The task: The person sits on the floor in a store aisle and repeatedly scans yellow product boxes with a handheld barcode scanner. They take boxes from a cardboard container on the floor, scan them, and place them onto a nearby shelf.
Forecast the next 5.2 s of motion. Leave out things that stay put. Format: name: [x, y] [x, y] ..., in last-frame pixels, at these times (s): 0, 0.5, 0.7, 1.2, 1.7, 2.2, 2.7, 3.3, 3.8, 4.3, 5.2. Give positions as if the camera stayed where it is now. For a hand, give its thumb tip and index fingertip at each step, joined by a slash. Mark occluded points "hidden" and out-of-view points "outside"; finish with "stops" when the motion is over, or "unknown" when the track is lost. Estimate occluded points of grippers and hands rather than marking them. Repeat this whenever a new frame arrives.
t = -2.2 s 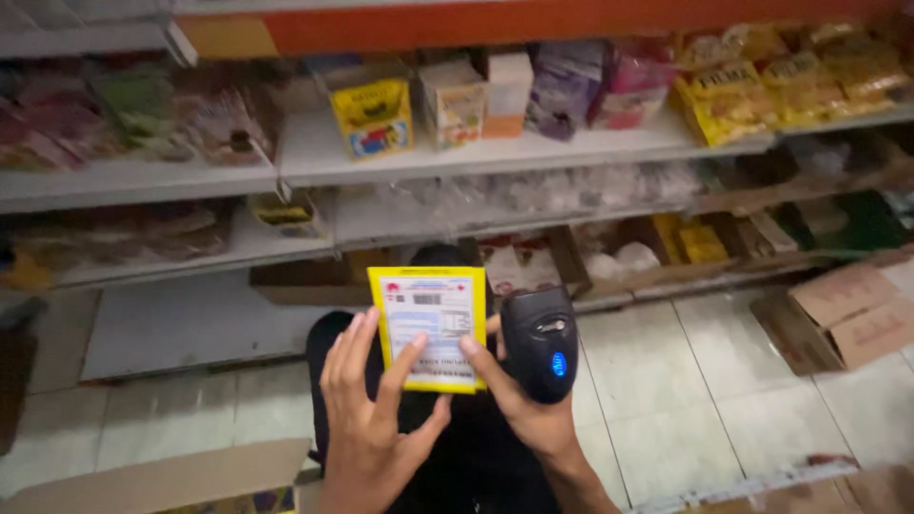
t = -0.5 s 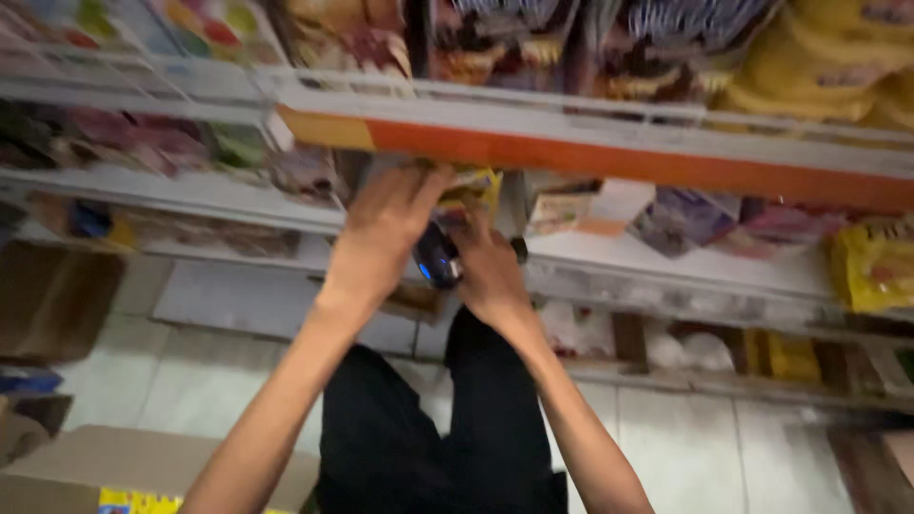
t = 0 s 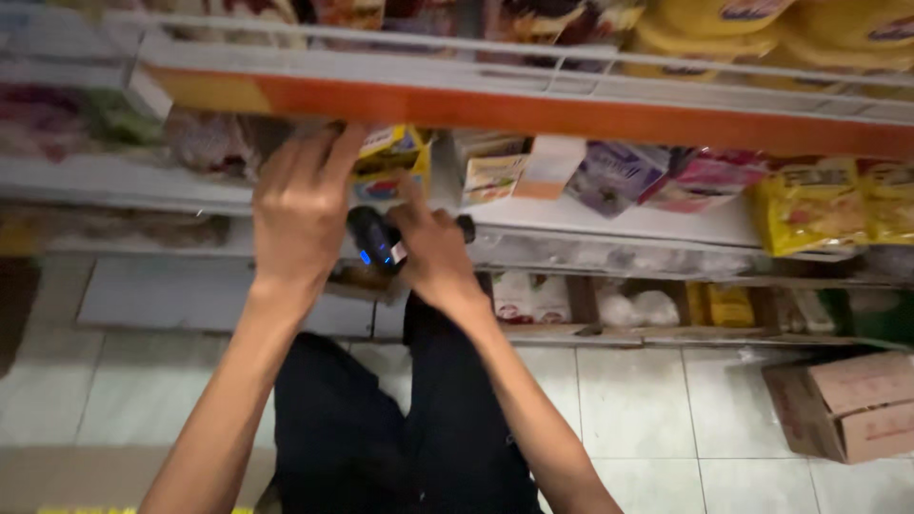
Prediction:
black handheld barcode scanner: [376, 240] [383, 247] [378, 248] [381, 248] [393, 250] [338, 310] outside outside [305, 510] [341, 486] [389, 510]
yellow Satelit packet: [383, 141] [395, 157] [400, 154] [413, 155] hidden hidden hidden hidden hidden hidden hidden
yellow Satelit packet: hidden hidden hidden hidden hidden hidden hidden hidden [238, 464] [243, 478] [329, 461]
left hand: [337, 174]/[354, 127] [353, 186]/[373, 142] [352, 190]/[375, 143] [379, 185]/[391, 147] [388, 184]/[379, 118] [263, 348]/[177, 344] outside [250, 493]/[237, 470] [229, 476]/[226, 454] [161, 512]/[145, 496] [291, 496]/[275, 412]
right hand: [408, 254]/[392, 222] [403, 258]/[396, 227] [401, 262]/[394, 229] [401, 259]/[396, 225] [410, 268]/[392, 219] [323, 300]/[326, 232] outside outside outside [303, 509]/[325, 477] outside/[376, 486]

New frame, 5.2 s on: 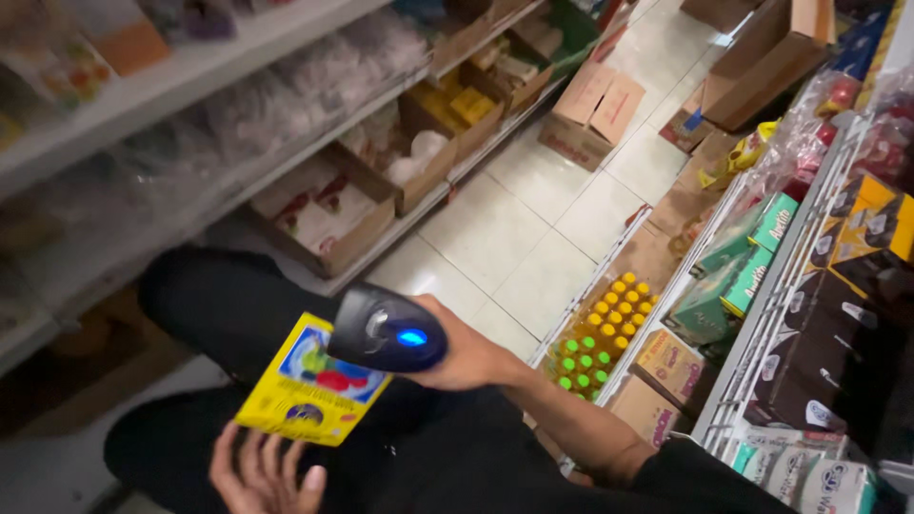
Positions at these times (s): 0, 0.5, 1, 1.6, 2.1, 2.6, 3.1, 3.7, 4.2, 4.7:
black handheld barcode scanner: [386, 331] [376, 336] [406, 346] [424, 350] [394, 372] [391, 374] [356, 332] [125, 223] [100, 210] [100, 218]
yellow Satelit packet: [314, 383] [372, 299] [404, 304] [382, 388] [305, 376] [317, 373] [285, 370] outside outside outside
left hand: [314, 459]/[230, 425] [320, 458]/[229, 442] [390, 448]/[299, 429] [431, 427]/[348, 380] [328, 399]/[238, 396] [333, 393]/[244, 390] [334, 403]/[246, 392] outside outside outside
right hand: [375, 370]/[361, 329] [398, 363]/[361, 325] [424, 376]/[387, 337] [430, 383]/[402, 347] [383, 417]/[383, 414] [381, 417]/[388, 418] [332, 367]/[327, 336] [177, 227]/[106, 188] [169, 211]/[81, 170] [158, 209]/[93, 187]

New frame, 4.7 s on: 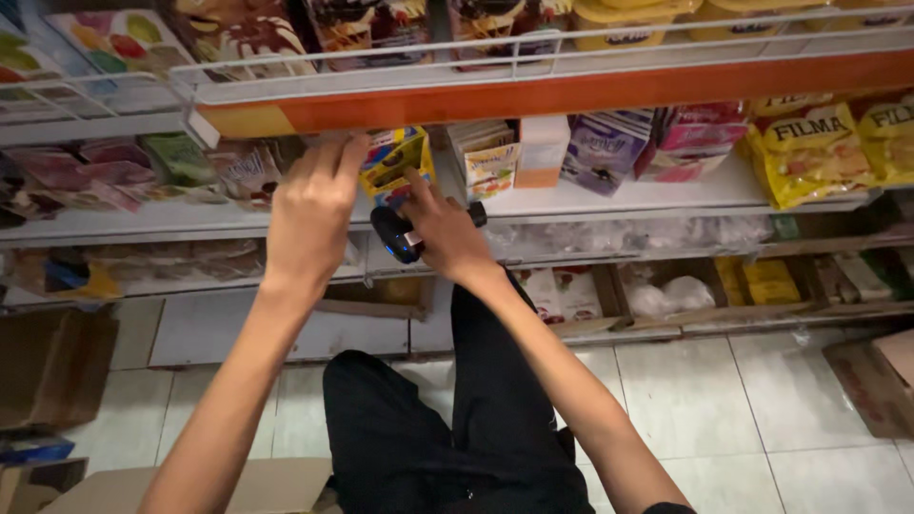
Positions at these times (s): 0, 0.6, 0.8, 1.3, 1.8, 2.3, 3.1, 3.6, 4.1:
black handheld barcode scanner: [397, 234] [397, 241] [397, 242] [405, 303] [289, 497] [285, 489] [331, 462] [393, 462] [420, 421]
yellow Satelit packet: hidden hidden hidden hidden hidden [291, 469] [238, 462] [313, 449] [395, 373]
left hand: [341, 190]/[360, 142] [373, 179]/[383, 126] [390, 169]/[381, 117] [291, 313]/[250, 282] [189, 510]/[169, 512] [302, 484]/[280, 460] [217, 468]/[234, 452] [275, 452]/[276, 409] [279, 446]/[259, 397]
right hand: [429, 244]/[406, 215] [432, 248]/[409, 217] [431, 248]/[411, 217] [389, 317]/[388, 275] outside outside/[283, 505] [301, 495]/[320, 470] [356, 470]/[375, 447] [413, 449]/[419, 420]

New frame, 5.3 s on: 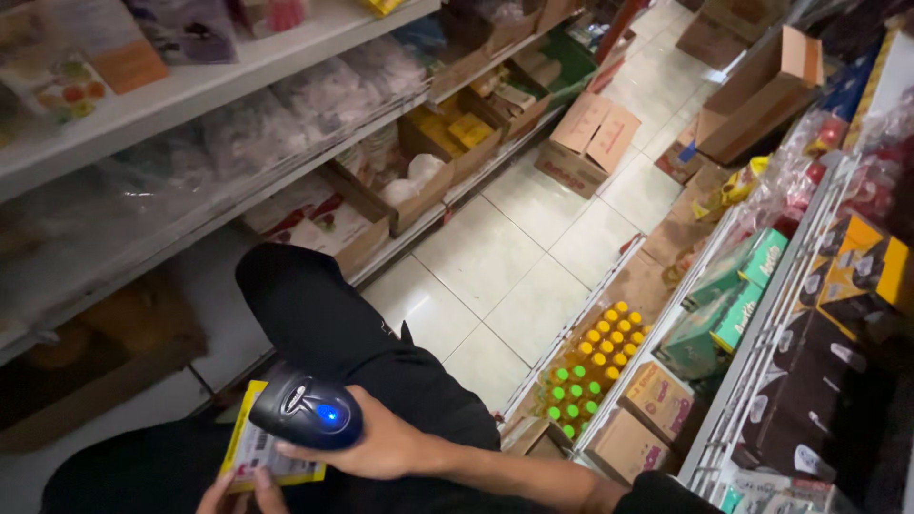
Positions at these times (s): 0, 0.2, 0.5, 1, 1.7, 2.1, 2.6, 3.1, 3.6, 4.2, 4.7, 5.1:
black handheld barcode scanner: [306, 410] [303, 423] [323, 445] [329, 449] [386, 387] [295, 373] [309, 306] [426, 244] [409, 220] [406, 209] [356, 151] [317, 154]
yellow Satelit packet: [269, 443] [252, 440] [268, 405] [226, 433] [211, 449] [221, 448] [211, 410] [401, 243] [386, 237] [367, 230] [238, 200] [218, 192]
yellow Satelit display box: outside outside outside outside outside outside outside outside outside [55, 81] [100, 118] [109, 124]
left hand: [260, 462]/[237, 445] [254, 469]/[219, 455] [277, 453]/[217, 430] [240, 459]/[180, 450] [152, 490]/[113, 491] [179, 487]/[136, 488] outside [147, 428]/[128, 424] [190, 252]/[149, 244] [37, 107]/outside [131, 176]/[99, 149] [157, 202]/[106, 145]
right hand: [287, 457]/[282, 438] [283, 473]/[279, 452] [302, 491]/[296, 457] [307, 496]/[316, 463] [343, 422]/[338, 406] [278, 423]/[271, 390] [277, 374]/[283, 340] [413, 256]/[398, 253] [404, 241]/[397, 232] [388, 229]/[382, 223] [301, 203]/[309, 181] [277, 198]/[291, 170]

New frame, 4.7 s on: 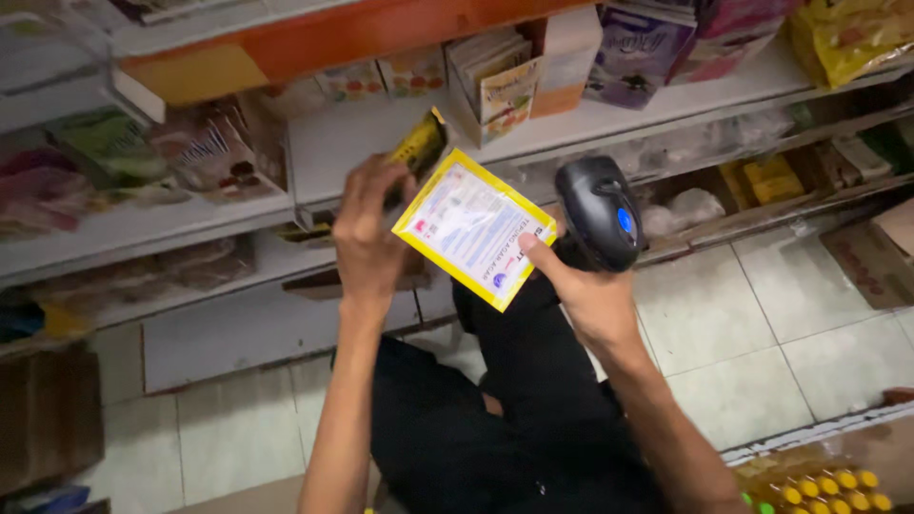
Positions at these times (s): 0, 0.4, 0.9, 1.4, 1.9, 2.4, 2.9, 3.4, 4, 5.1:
black handheld barcode scanner: [598, 213] [562, 208] [557, 170] [490, 139] [600, 265] [584, 322] [499, 418] outside outside [490, 506]
yellow Satelit packet: [476, 228] [466, 219] [471, 216] [437, 203] hidden hidden hidden hidden hidden hidden
yellow Satelit display box: [420, 148] [423, 155] [436, 160] [423, 176] [398, 144] [416, 133] [336, 211] stops
left hand: [407, 188]/[397, 163] [415, 211]/[403, 161] [410, 217]/[413, 180] [424, 206]/[418, 185] [402, 163]/[363, 129] [420, 163]/[331, 104] [417, 405]/[332, 393] outside outside/[325, 507] outside
right hand: [528, 246]/[541, 228] [512, 238]/[531, 215] [509, 216]/[514, 183] [444, 162]/[459, 150] [540, 263]/[552, 254] [542, 326]/[547, 315] [472, 457]/[458, 452] outside outside outside/[467, 473]

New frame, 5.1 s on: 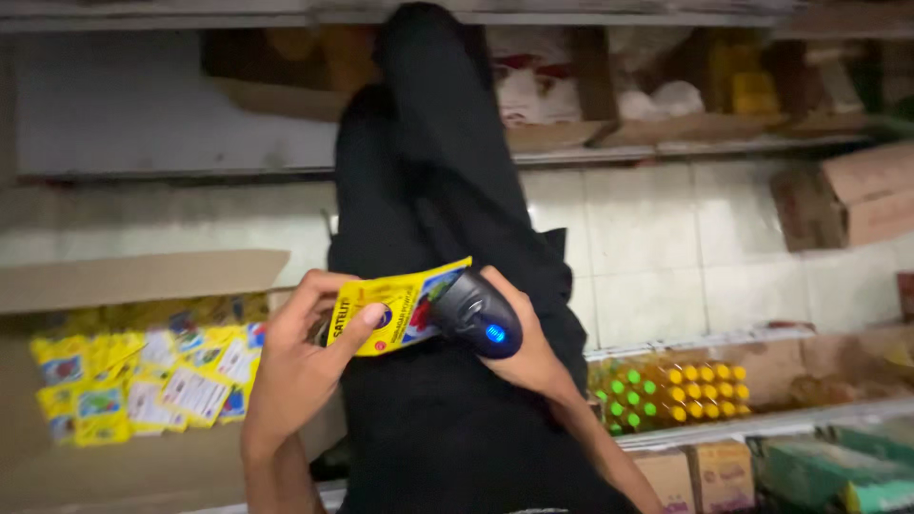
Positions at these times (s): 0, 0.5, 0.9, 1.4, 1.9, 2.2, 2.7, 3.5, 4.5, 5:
black handheld barcode scanner: [477, 314] [509, 307] [544, 284] [603, 269] [551, 265] [556, 267] [565, 264] [575, 250] [565, 253] [503, 262]
yellow Satelit packet: [398, 308] [410, 288] [495, 239] [494, 271] [483, 251] [473, 260] [497, 254] [480, 278] [508, 254] [444, 262]
left hand: [373, 320]/[361, 301] [386, 286]/[363, 254] [357, 284]/[315, 227] [388, 272]/[362, 214] [390, 273]/[367, 227] [390, 272]/[367, 225] [396, 278]/[370, 230] [422, 281]/[399, 228] [436, 290]/[399, 230] [466, 332]/[424, 244]
right hand: [447, 347]/[457, 281] [463, 332]/[496, 283] [529, 316]/[542, 278] [552, 281]/[563, 254] [550, 299]/[557, 257] [549, 301]/[554, 261] [538, 292]/[543, 257] [536, 272]/[543, 251] [558, 288]/[565, 251] [499, 299]/[530, 251]

